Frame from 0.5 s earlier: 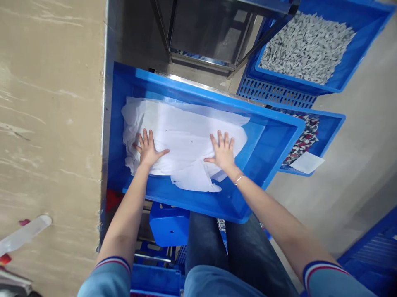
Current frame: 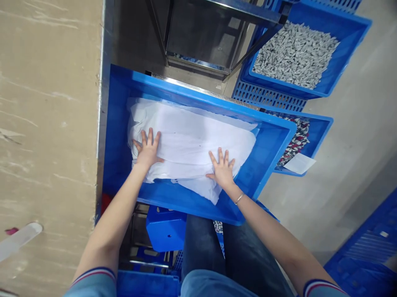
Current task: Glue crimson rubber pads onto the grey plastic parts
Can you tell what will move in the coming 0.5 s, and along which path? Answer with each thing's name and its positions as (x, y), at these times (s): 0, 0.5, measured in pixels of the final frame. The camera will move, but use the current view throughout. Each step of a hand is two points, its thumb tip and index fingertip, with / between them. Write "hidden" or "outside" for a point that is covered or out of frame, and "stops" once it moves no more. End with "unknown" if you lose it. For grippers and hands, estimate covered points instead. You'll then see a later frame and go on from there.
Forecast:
left hand: (162, 161)/(159, 133) (161, 166)/(156, 143)
right hand: (207, 176)/(208, 153) (210, 183)/(210, 158)

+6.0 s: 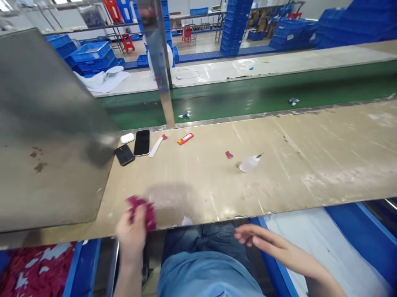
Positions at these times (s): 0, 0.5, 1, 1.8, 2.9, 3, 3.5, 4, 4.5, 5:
translucent glue bottle: (249, 163) (249, 163) (249, 163) (251, 165) (160, 257) stops
red lighter: (185, 139) (185, 139) (190, 139) (293, 214) (162, 238) stops
right hand: (248, 235)/(235, 230) (285, 183)/(271, 185) (261, 188)/(249, 188) (295, 211)/(267, 206) (155, 243)/(164, 240) stops

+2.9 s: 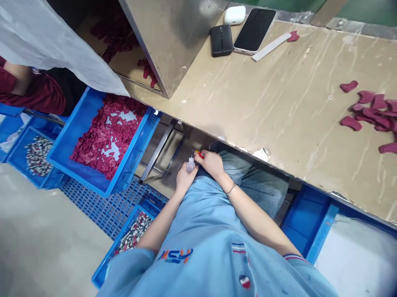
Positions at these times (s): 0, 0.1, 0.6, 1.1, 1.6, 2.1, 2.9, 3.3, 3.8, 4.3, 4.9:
translucent glue bottle: (190, 166) (190, 166) (191, 166) (190, 165) (190, 165) (189, 165) (186, 165) (265, 116) outside outside outside
red lighter: (200, 154) (199, 153) (199, 154) (199, 154) (199, 154) (198, 154) (312, 167) outside outside stops
grey and navy plastic part: hidden hidden hidden hidden hidden hidden hidden hidden hidden outside (338, 91)
left hand: (196, 166)/(193, 167) (197, 167)/(193, 168) (197, 167)/(193, 168) (196, 166)/(193, 168) (196, 166)/(193, 168) (196, 166)/(193, 168) (195, 161)/(190, 167) (299, 118)/(272, 117) outside outside (287, 127)/(303, 104)
right hand: (194, 154)/(200, 157) (194, 153)/(200, 157) (195, 154)/(201, 157) (194, 154)/(201, 157) (194, 154)/(200, 158) (194, 154)/(200, 158) (201, 152)/(203, 164) outside outside outside outside

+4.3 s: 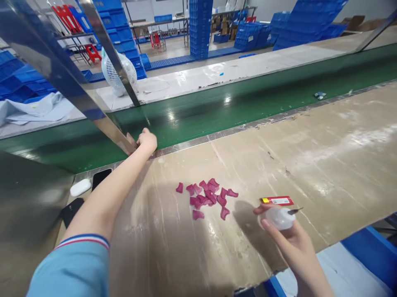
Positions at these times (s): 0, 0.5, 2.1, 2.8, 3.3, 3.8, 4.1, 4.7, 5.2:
translucent glue bottle: (280, 218) (214, 232) hidden (210, 263) (211, 267) (211, 267) (215, 268) (217, 267) (209, 262)
grey and navy plastic part: (162, 190) (168, 246) (173, 266) (174, 266) (175, 265) stops
left hand: (176, 132)/(173, 128) (175, 257)/(171, 228) (186, 269)/(173, 273) stops
right hand: (258, 219)/(260, 211) (210, 247)/(218, 225) unknown

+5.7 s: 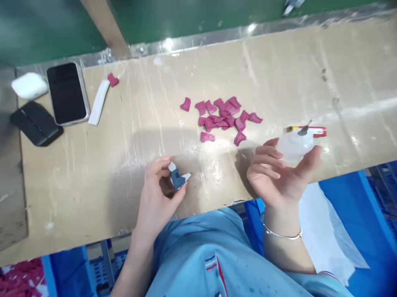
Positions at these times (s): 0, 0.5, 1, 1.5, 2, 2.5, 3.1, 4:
translucent glue bottle: (295, 146) (392, 144) outside (289, 140) stops
grey and navy plastic part: (177, 177) (177, 177) (177, 175) (185, 176) (186, 177) (188, 182) stops
single crimson rubber pad: (239, 139) (239, 139) (239, 139) (239, 139) (241, 138) (234, 150) (223, 169) (191, 181)
left hand: (181, 181)/(171, 162) (181, 180)/(171, 158) (181, 179)/(169, 172) (190, 183)/(171, 155) (189, 190)/(180, 164) (195, 191)/(180, 172) (194, 192)/(182, 168) (190, 193)/(185, 164)
right hand: (312, 143)/(264, 152) (379, 148)/(365, 149) (377, 133)/outside (273, 146)/(300, 133) (241, 150)/(241, 136) (235, 147)/(228, 145) (216, 172)/(224, 171) (193, 173)/(185, 180)

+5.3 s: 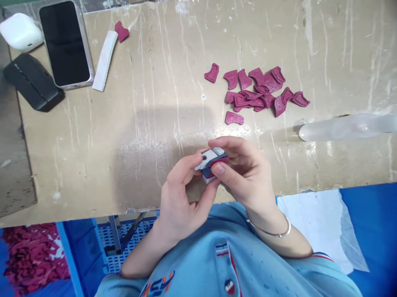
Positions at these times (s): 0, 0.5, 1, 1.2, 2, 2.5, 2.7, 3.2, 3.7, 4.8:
grey and navy plastic part: (212, 163) (216, 166) (214, 164) (204, 166) (204, 172) (202, 167) (202, 167) (200, 173) (204, 175) (198, 175)
single crimson rubber pad: (218, 167) (219, 171) (217, 170) (209, 171) (209, 174) (208, 168) (208, 167) (205, 175) (198, 180) (192, 180)
left hand: (216, 180)/(205, 155) (212, 183)/(205, 156) (208, 182)/(205, 152) (211, 184)/(199, 158) (210, 178)/(200, 174) (213, 178)/(197, 165) (212, 176)/(195, 163) (206, 178)/(195, 162) (205, 181)/(212, 167) (205, 178)/(205, 167)
right hand: (210, 165)/(204, 147) (202, 166)/(214, 155) (202, 168)/(213, 154) (202, 178)/(198, 153) (207, 173)/(192, 157) (208, 174)/(199, 149) (209, 175)/(198, 152) (206, 178)/(204, 165) (203, 180)/(218, 170) (202, 183)/(217, 168)

